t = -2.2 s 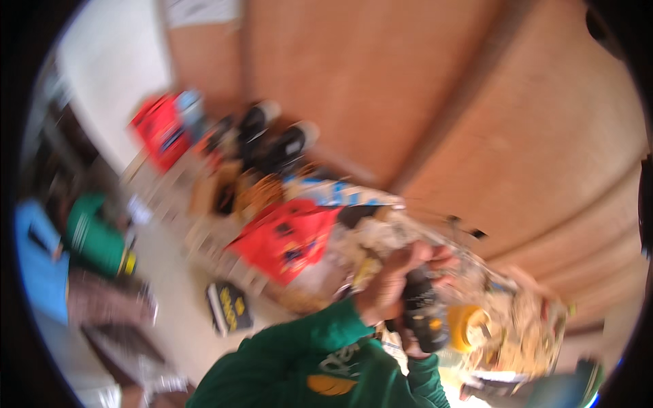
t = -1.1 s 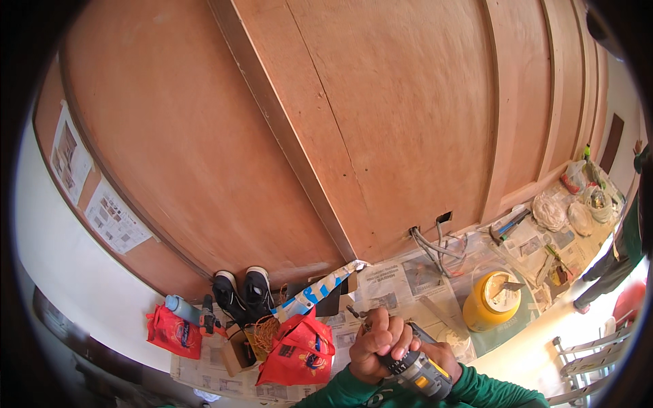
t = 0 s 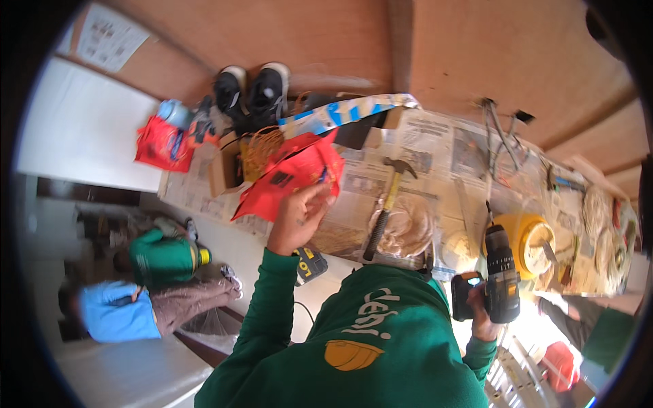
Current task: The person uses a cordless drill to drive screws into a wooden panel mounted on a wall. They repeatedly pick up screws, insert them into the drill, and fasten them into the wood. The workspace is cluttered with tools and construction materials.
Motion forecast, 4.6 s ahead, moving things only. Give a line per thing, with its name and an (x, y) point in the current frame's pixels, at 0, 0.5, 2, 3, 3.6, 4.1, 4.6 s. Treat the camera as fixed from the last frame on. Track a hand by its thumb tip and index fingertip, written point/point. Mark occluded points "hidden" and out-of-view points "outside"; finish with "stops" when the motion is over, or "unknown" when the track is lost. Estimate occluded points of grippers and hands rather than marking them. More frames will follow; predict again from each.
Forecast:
grey and yellow cordless drill: (501, 280) (492, 271) (493, 319) (561, 294) (569, 289) (602, 284) (588, 287)
yellow putty bucket with scraper: (529, 246) (529, 246) (529, 246) (518, 240) (547, 243) (557, 227) (554, 221)
left hand: (328, 199)/(325, 187) (240, 171)/(239, 172) (156, 184)/(166, 182) (543, 197)/(527, 199) (571, 226)/(564, 224) (586, 213)/(577, 208) (520, 185)/(518, 178)
right hand: (473, 296)/(480, 291) (466, 291)/(474, 282) (486, 337)/(497, 314) (548, 297)/(552, 292) (558, 291)/(564, 283) (589, 301)/(596, 290) (572, 302)/(584, 281)

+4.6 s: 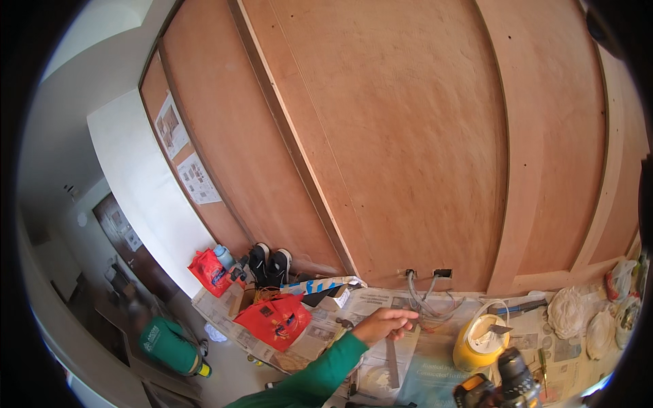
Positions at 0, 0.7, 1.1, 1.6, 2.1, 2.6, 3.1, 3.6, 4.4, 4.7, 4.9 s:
grey and yellow cordless drill: (515, 380) (421, 381) (419, 375) (407, 366) (411, 362) (410, 365) (410, 364) (410, 371) (401, 374) (396, 377) (389, 379)
dark screw: hidden hidden (372, 327) (370, 325) (375, 332) (380, 343) (384, 340) (387, 350) hidden hidden hidden
left hand: (406, 318)/(415, 316) (352, 339)/(358, 340) (364, 321)/(371, 321) (362, 313)/(370, 316) (369, 312)/(374, 314) (374, 322)/(380, 328) (377, 325)/(386, 327) (379, 338)/(387, 339) (382, 351)/(390, 352) (379, 350)/(386, 352) (355, 338)/(362, 340)
right hand: (490, 401)/(508, 378) (407, 401)/(407, 379) (410, 393)/(410, 383) (398, 383)/(407, 365) (404, 379)/(411, 364) (401, 382)/(411, 368) (404, 381)/(407, 371) (403, 387)/(412, 375) (397, 390)/(405, 378) (391, 392)/(400, 381) (379, 395)/(389, 384)

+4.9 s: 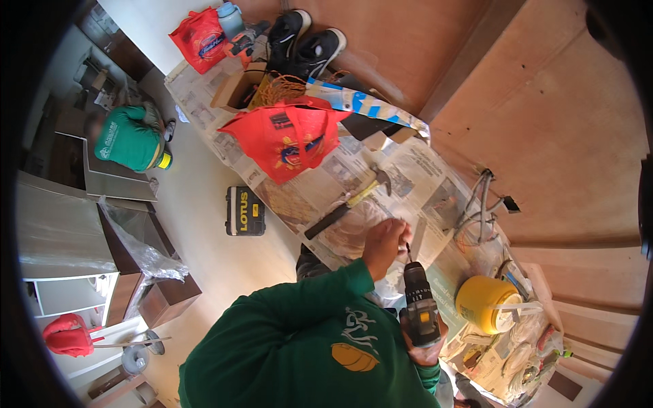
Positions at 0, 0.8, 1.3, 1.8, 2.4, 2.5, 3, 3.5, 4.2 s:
grey and yellow cordless drill: (420, 307) (358, 284) (394, 299) (403, 293) (416, 283) (416, 283) (418, 302) (444, 327) (440, 329)
flat board with blue-taped edge: (367, 106) (367, 106) (370, 96) (362, 96) (356, 106) (356, 105) (389, 114) stops
left hand: (403, 223)/(408, 230) (302, 75)/(301, 69) (356, 136)/(366, 111) (367, 116)/(374, 110) (369, 126)/(377, 114) (369, 128)/(374, 120) (409, 171)/(404, 174) (458, 195)/(460, 197) (475, 213)/(486, 208)
right hand: (403, 322)/(417, 313) (348, 295)/(363, 286) (378, 309)/(393, 306) (391, 303)/(402, 297) (401, 293)/(413, 290) (400, 295)/(412, 291) (398, 313)/(413, 305) (420, 337)/(439, 325) (406, 334)/(434, 325)

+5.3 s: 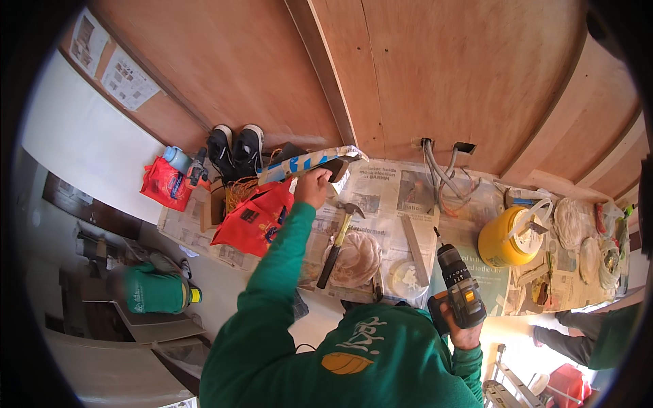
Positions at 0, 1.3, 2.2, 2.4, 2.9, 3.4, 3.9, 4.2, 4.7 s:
grey and yellow cordless drill: (461, 288) (465, 279) (457, 285) (444, 290) (446, 291) (446, 283) (437, 279) (439, 275) (438, 255)
flat board with blue-taped edge: (306, 162) (295, 156) (277, 171) (280, 163) stops
dark screw: hidden hidden hidden (361, 176) (399, 192) (401, 191) (397, 194) (390, 178) (388, 166)
left hand: (327, 177)/(326, 177) (319, 166)/(320, 165) (311, 146)/(316, 143) (349, 163)/(357, 159) (385, 181)/(394, 179) (390, 181)/(397, 180) (394, 180)/(397, 182) (389, 186)/(398, 186) (387, 174)/(396, 176)
right hand: (443, 306)/(448, 296) (443, 296)/(450, 292) (437, 305)/(446, 294) (427, 309)/(441, 286) (429, 312)/(441, 285) (431, 307)/(443, 277) (427, 299)/(439, 273) (426, 299)/(437, 272) (421, 279)/(431, 256)

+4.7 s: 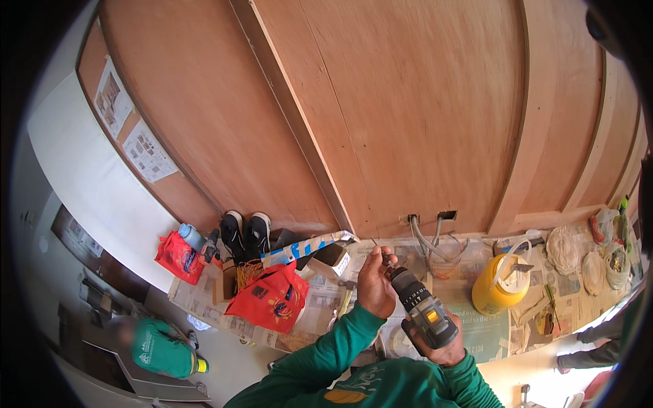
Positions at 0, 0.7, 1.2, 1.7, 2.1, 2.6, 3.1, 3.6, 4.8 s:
grey and yellow cordless drill: (424, 310) (400, 197) (390, 135) (381, 103) (380, 99) (388, 101) (380, 104) (389, 100) (390, 102)
dark screw: (375, 244) (346, 137) (334, 86) (330, 74) stops
left hand: (375, 250)/(383, 251) (344, 140)/(355, 137) (334, 92)/(345, 88) (335, 76)/(341, 72) (331, 75)/(338, 69) stops
right hand: (412, 333)/(419, 312) (390, 229)/(395, 213) (376, 162)/(382, 157) (371, 132)/(374, 125) (372, 128)/(374, 119) (378, 129)/(379, 116) (372, 132)/(377, 125) (379, 131)/(379, 119) (380, 130)/(378, 120)

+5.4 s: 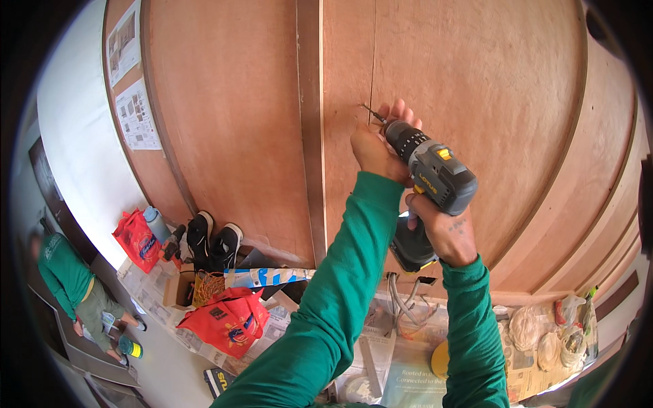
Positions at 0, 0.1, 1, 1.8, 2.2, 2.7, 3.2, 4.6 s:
grey and yellow cordless drill: (435, 168) (436, 170) (433, 156) (501, 209) (501, 209) (439, 162) (446, 165) (441, 157)
dark screw: (365, 107) (365, 107) hidden hidden (373, 110) (376, 110) stops
left hand: (358, 111)/(385, 108) (371, 115)/(402, 124) (438, 116)/(439, 144) (368, 96)/(384, 103) (372, 108)/(381, 105) (377, 105)/(385, 105) stops
right hand: (415, 201)/(412, 188) (415, 202)/(412, 190) (414, 183)/(415, 172) (475, 238)/(473, 218) (479, 237)/(481, 211) (422, 190)/(424, 172) (425, 191)/(432, 171) (427, 188)/(430, 171)

